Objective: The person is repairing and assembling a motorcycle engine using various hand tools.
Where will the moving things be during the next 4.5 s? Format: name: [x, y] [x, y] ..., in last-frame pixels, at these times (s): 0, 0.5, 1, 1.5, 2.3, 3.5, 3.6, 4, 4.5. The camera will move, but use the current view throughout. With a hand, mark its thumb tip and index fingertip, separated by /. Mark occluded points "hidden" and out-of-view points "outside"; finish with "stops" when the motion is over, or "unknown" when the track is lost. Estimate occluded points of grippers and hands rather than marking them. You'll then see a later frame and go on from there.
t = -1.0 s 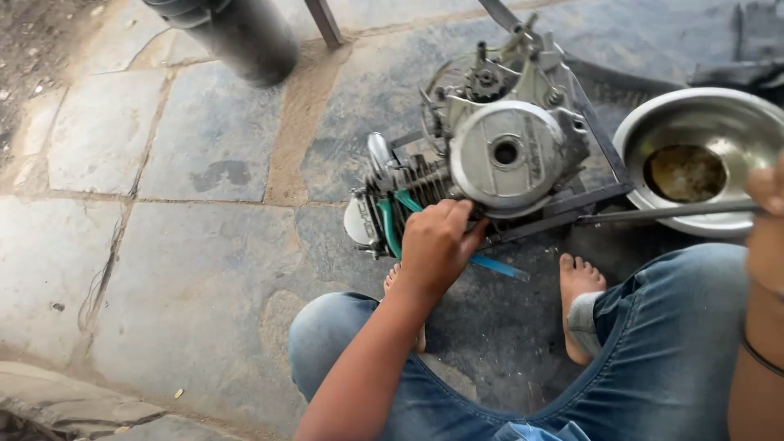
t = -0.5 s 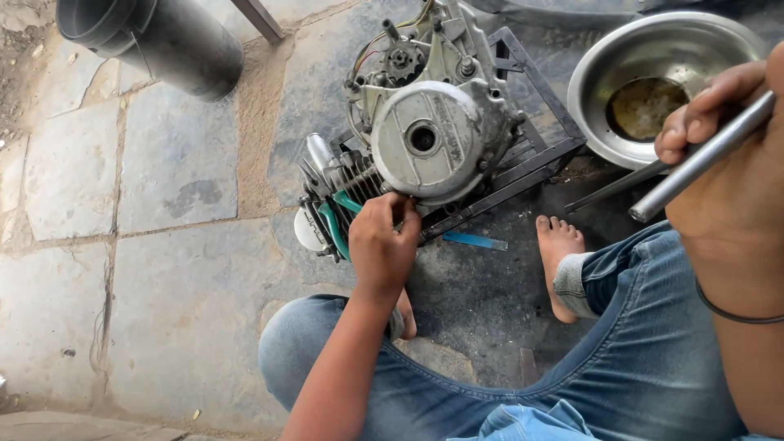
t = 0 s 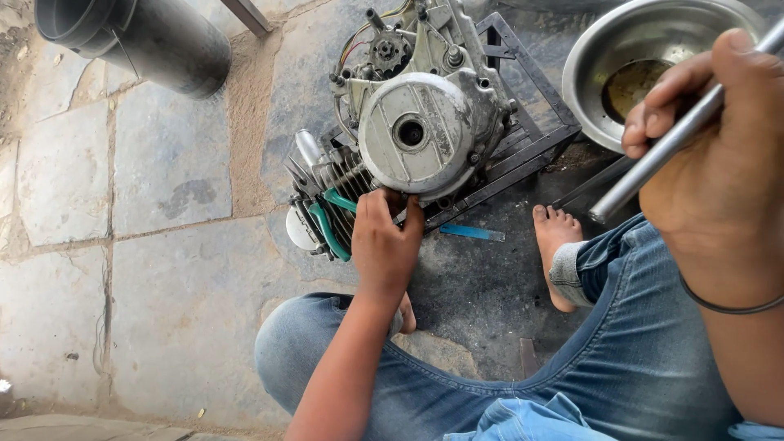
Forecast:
metal T-handle socket wrench: [684, 132] [645, 132] [638, 133] [664, 122] [603, 188] [587, 197] [599, 193] [632, 191] [667, 137]
small metal bolt: hidden [409, 202] [407, 207] [382, 204] [504, 290] hidden hidden hidden hidden
left hand: [415, 202]/[396, 202] [422, 205]/[404, 204] [424, 203]/[411, 207] [372, 206]/[375, 201] [491, 294]/[497, 289] [491, 303]/[483, 295] [490, 300]/[481, 293] [512, 283]/[503, 270] [499, 197]/[519, 168]
right hand: [737, 73]/[674, 135] [683, 76]/[637, 136] [674, 78]/[631, 137] [694, 67]/[644, 128] [576, 138]/[557, 178] [558, 160]/[553, 190] [567, 154]/[559, 184] [700, 110]/[631, 166] [664, 76]/[634, 109]

